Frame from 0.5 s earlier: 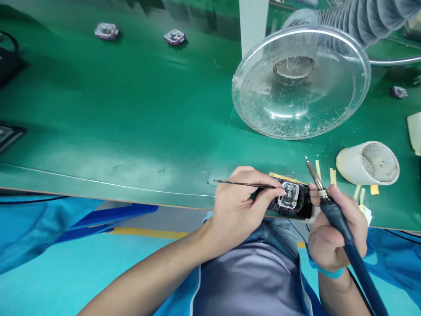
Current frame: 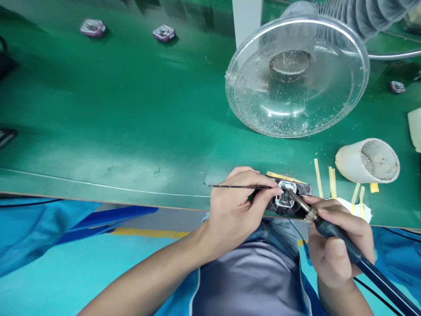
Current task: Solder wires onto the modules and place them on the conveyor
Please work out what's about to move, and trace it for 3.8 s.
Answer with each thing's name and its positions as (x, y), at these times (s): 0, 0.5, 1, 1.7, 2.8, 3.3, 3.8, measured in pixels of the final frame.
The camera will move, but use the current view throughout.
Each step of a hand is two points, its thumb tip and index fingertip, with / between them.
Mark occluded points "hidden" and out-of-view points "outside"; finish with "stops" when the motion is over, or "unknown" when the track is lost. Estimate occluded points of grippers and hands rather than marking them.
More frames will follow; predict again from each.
blue-handled soldering iron: (345, 245) (343, 244) (343, 245) (355, 231) (348, 238) (343, 242) (342, 243)
black tweezers: (243, 186) (245, 193) (246, 196) (233, 183) (236, 185) (247, 186) (254, 185)
left hand: (277, 185)/(279, 190) (278, 187)/(281, 191) (278, 187)/(281, 191) (271, 183)/(273, 184) (274, 184)/(275, 187) (278, 183)/(279, 188) (279, 182)/(281, 187)
right hand: (327, 237)/(318, 214) (328, 238)/(317, 214) (322, 234)/(315, 213) (347, 227)/(333, 203) (325, 229)/(326, 201) (325, 231)/(320, 209) (320, 232)/(317, 212)

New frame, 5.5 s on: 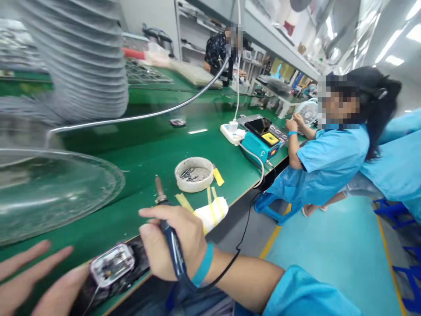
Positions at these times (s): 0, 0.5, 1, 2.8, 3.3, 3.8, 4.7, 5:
blue-handled soldering iron: (172, 244) (165, 242) (173, 235) hidden hidden hidden (197, 227) (214, 213)
small purple electronic module: (112, 264) (104, 273) (95, 282) hidden hidden hidden (70, 127) (70, 127)
small purple electronic module: hidden hidden hidden hidden hidden hidden (134, 256) (123, 260)
right hand: (137, 231)/(136, 213) (134, 227)/(132, 210) (146, 223)/(138, 209) unknown

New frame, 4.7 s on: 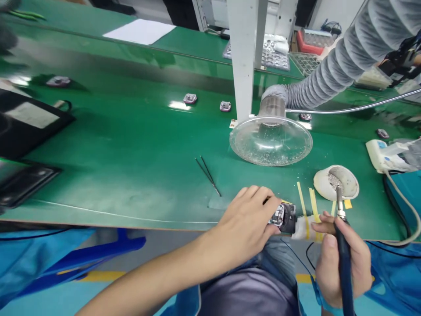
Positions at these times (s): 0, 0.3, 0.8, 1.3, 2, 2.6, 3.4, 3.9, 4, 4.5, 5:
blue-handled soldering iron: (344, 255) (353, 249) (322, 238) (319, 247) (315, 247) (322, 244) (307, 232) (318, 235) (320, 237) (323, 236) (323, 235)
black tweezers: (209, 176) (209, 176) (209, 176) (209, 176) (209, 176) (209, 176) (195, 181) (213, 209) (226, 228) (234, 229) (237, 232)
thin silver solder wire: (128, 217) (128, 217) (132, 220) (137, 202) (144, 202) (138, 210) (122, 214) stops
left hand: (277, 228)/(280, 210) (278, 227)/(282, 203) (236, 236)/(245, 243) (247, 218)/(265, 217) (247, 217)/(264, 216) (251, 219)/(262, 214) (204, 184)/(208, 181) (243, 206)/(248, 202) (256, 214)/(263, 212) (261, 213)/(267, 214) (263, 213)/(268, 215)
right hand: (321, 235)/(334, 221) (338, 228)/(358, 214) (298, 218)/(314, 203) (310, 246)/(306, 220) (306, 240)/(300, 229) (318, 239)/(309, 226) (287, 227)/(303, 196) (293, 223)/(306, 193) (295, 224)/(307, 193) (299, 225)/(311, 194) (299, 226)/(311, 194)

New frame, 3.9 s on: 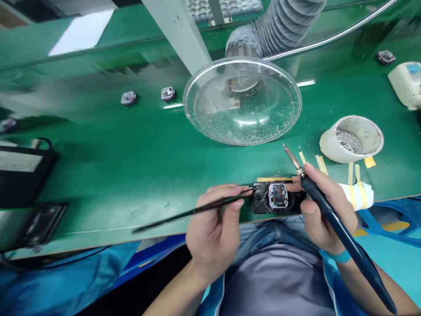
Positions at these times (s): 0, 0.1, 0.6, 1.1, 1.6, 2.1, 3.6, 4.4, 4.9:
blue-handled soldering iron: (330, 215) (333, 217) (338, 215) (337, 215) (339, 215) (342, 223) (347, 220) (346, 222) (345, 223)
black tweezers: (196, 211) (215, 228) (227, 226) (232, 227) (231, 230) (232, 227) (232, 227) (231, 217) (234, 210)
left hand: (236, 197)/(238, 192) (252, 202)/(257, 199) (259, 198)/(266, 199) (262, 198)/(268, 199) (258, 200)/(266, 204) (260, 199)/(268, 202) (261, 199)/(267, 201) (259, 197)/(266, 196) (260, 195)/(265, 192)
right hand: (296, 204)/(307, 163) (298, 205)/(307, 164) (303, 206)/(312, 163) (303, 207)/(312, 164) (307, 213)/(311, 167) (318, 221)/(306, 200) (326, 214)/(312, 194) unknown

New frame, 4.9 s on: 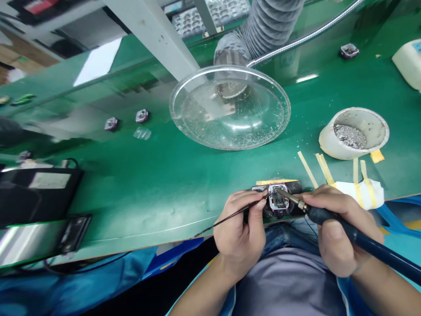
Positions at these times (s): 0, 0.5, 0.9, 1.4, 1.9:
blue-handled soldering iron: (345, 228) (325, 221) (320, 216) (335, 225) hidden
black tweezers: (232, 216) (233, 213) (237, 208) stops
right hand: (316, 222)/(306, 200) (293, 213)/(304, 164) (288, 206)/(301, 162) (321, 229)/(309, 193) unknown

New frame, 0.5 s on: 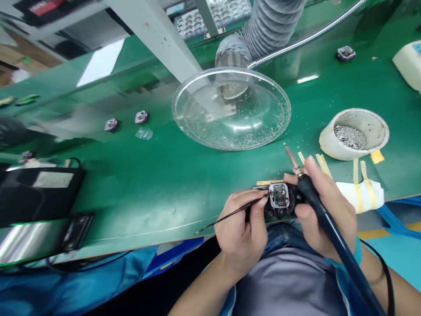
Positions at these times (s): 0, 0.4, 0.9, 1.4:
blue-handled soldering iron: (324, 221) (320, 216) (334, 225) hidden
right hand: (293, 213)/(304, 165) (288, 206)/(301, 163) (321, 229)/(309, 193) unknown

